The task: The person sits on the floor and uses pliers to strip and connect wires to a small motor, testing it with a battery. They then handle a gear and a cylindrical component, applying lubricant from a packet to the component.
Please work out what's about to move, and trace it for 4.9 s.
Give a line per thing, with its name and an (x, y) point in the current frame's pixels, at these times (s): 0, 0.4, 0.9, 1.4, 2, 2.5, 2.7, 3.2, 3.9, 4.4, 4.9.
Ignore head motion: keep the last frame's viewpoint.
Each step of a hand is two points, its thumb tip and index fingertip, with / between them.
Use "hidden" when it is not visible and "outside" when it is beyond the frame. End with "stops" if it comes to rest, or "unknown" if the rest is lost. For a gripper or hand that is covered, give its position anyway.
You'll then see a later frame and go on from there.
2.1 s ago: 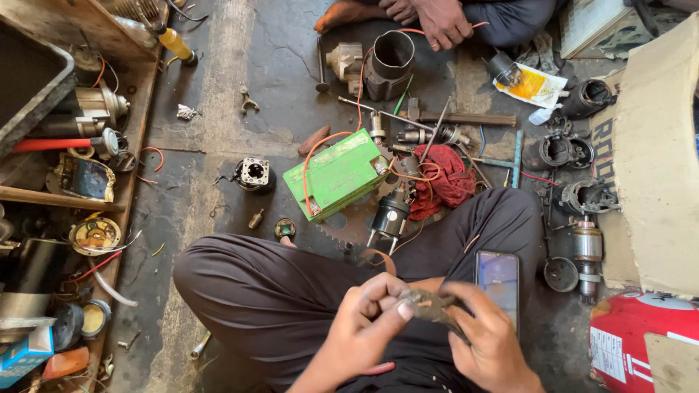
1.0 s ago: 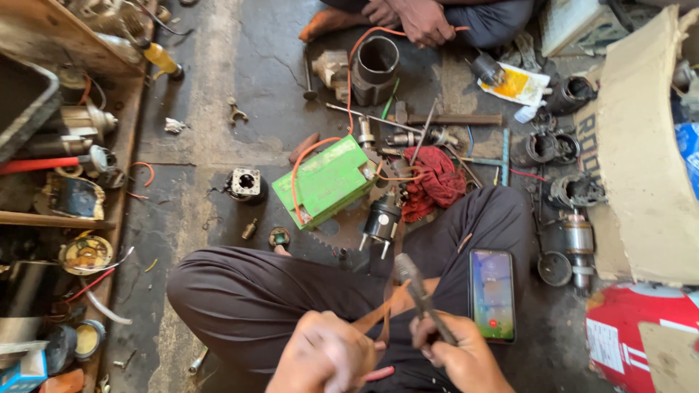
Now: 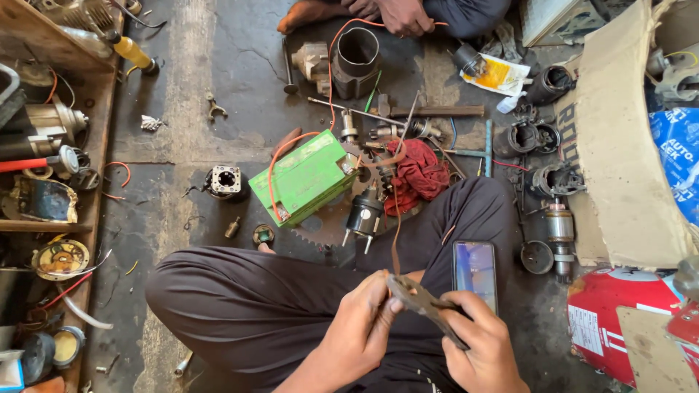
dark metal pliers: (424, 305) (417, 296) (429, 297) (520, 238) (420, 335) (432, 367) stops
thin orange wire: (395, 262) (342, 272) (381, 262) (384, 260) (381, 278) (413, 296) (417, 298) (420, 301) (428, 300) (423, 301) (425, 311)
left hand: (402, 300)/(404, 294) (408, 300)/(389, 292) (420, 298)/(414, 283) (424, 285)/(394, 303) (404, 284)/(408, 278) (422, 318)/(422, 310) (422, 320)/(419, 313) (427, 322)/(419, 316) (443, 330)/(430, 322) (433, 328)/(427, 322) (436, 337)/(433, 333)
right hand: (448, 336)/(438, 311) (449, 352)/(421, 322) (482, 360)/(437, 316) (499, 316)/(502, 297) (429, 362)/(431, 341) (446, 311)/(453, 303) (447, 314)/(433, 308) (446, 316)/(434, 317) (460, 314)/(448, 314) (460, 316)/(456, 321) (453, 334)/(457, 329)

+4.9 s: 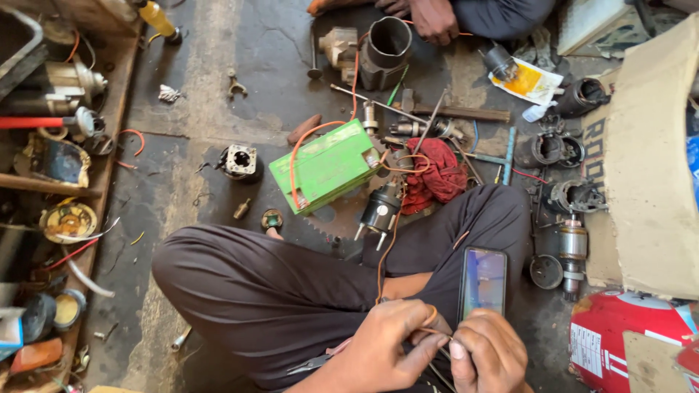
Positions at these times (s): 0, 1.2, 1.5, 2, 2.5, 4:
thin orange wire: (430, 314) (409, 279) (411, 253) (313, 265) stops
black cylindrical starter solenoid: (380, 212) (380, 212) (380, 212) (380, 212) (382, 218) (414, 256)
small metal plunger pin: (241, 209) (241, 209) (241, 209) hidden hidden (391, 255)
left hand: (441, 342)/(437, 337) (366, 287)/(364, 311) (354, 331)/(363, 306) (254, 199)/(245, 191) (267, 204)/(256, 203) (398, 265)/(389, 255)
right hand: (456, 341)/(461, 336) (454, 335)/(454, 324) (526, 295)/(509, 293) (441, 278)/(427, 259) (402, 231)/(383, 197) (414, 278)/(427, 233)

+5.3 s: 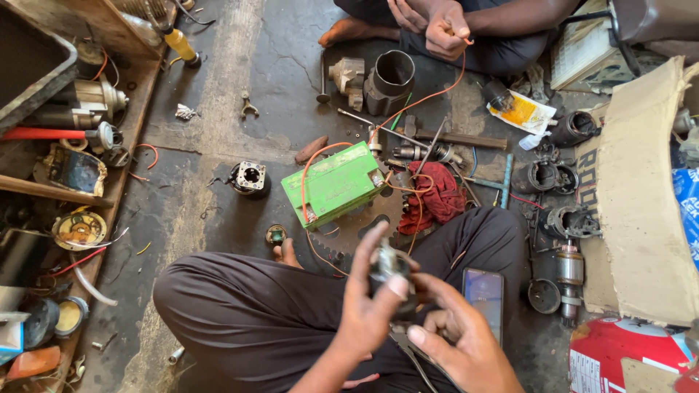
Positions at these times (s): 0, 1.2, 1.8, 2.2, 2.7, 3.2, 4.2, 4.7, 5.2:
thin orange wire: (330, 264) (330, 264) (306, 259) (332, 328) (349, 349) (352, 343) (428, 343) (402, 338) (396, 343)
black cylindrical starter solenoid: (391, 278) (338, 276) (414, 258) (386, 242) (370, 234) (379, 238) (394, 228) (398, 230) (402, 228)
left hand: (403, 282)/(384, 227) (322, 247)/(325, 236) (410, 224)/(418, 228) (390, 213)/(412, 234) (368, 207)/(384, 213) (379, 211)/(392, 225) (386, 203)/(406, 212) stops
right hand: (412, 332)/(415, 282) (429, 255)/(432, 230) (330, 277)/(329, 250) (376, 343)/(387, 339) (404, 373)/(379, 338) (378, 338)/(378, 332) (467, 299)/(466, 286) (430, 271)/(432, 259) (430, 275)/(432, 260)

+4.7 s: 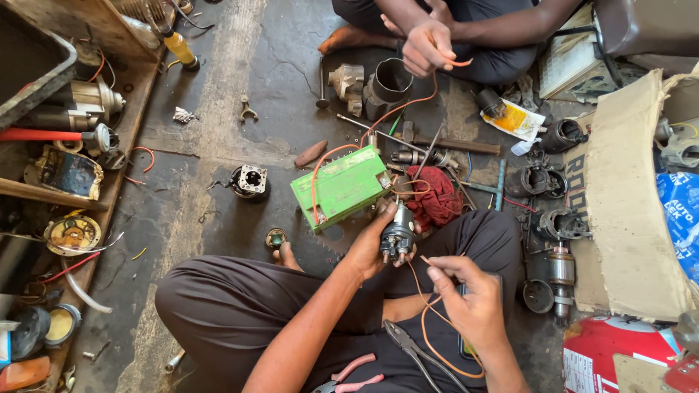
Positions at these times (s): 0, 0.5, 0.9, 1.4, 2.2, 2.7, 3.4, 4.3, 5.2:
thin orange wire: (425, 333) (422, 336) (418, 333) (424, 313) (366, 330) (389, 329) (392, 329) (393, 332) (409, 327)
left hand: (391, 205)/(408, 216) (391, 204)/(408, 216) (383, 207)/(414, 209) (399, 194)/(413, 204) (393, 196)/(415, 199) (386, 196)/(410, 201) (384, 201)/(405, 203) (384, 198)/(400, 201) (383, 196)/(412, 202)
right hand: (431, 272)/(433, 261) (431, 276)/(433, 262) (429, 274)/(433, 258) (430, 244)/(429, 231) (396, 256)/(398, 253) (398, 260)/(400, 252) (400, 261)/(403, 255) (401, 261)/(404, 258) (419, 262)/(422, 255)

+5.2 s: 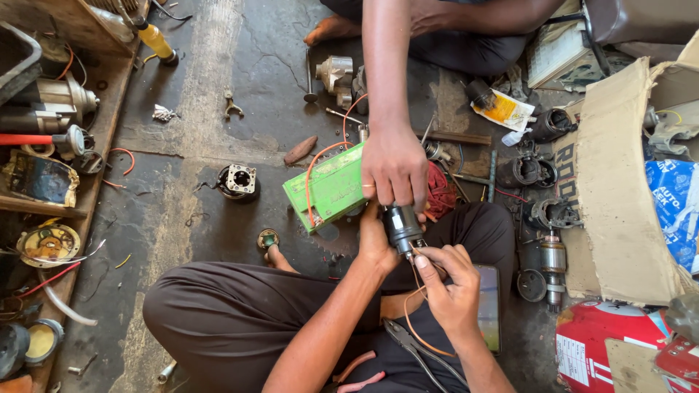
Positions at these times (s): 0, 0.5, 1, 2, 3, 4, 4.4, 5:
thin orange wire: (410, 325) (410, 332) (428, 345) (458, 353) (376, 358) (370, 352) stops
black cylindrical starter solenoid: (402, 227) (406, 233) (411, 260) (393, 239) stops
left hand: (377, 191)/(405, 197) (387, 192)/(414, 202) (408, 212)/(417, 228) (375, 199)/(394, 206) (358, 203)/(381, 204) (352, 204)/(379, 196) (358, 204)/(380, 199) (352, 205)/(374, 198)
right hand: (417, 258)/(419, 250) (420, 268)/(421, 260) (444, 295)/(443, 285) (513, 328)/(499, 322) (420, 286)/(414, 292) (417, 277)/(410, 288) stops

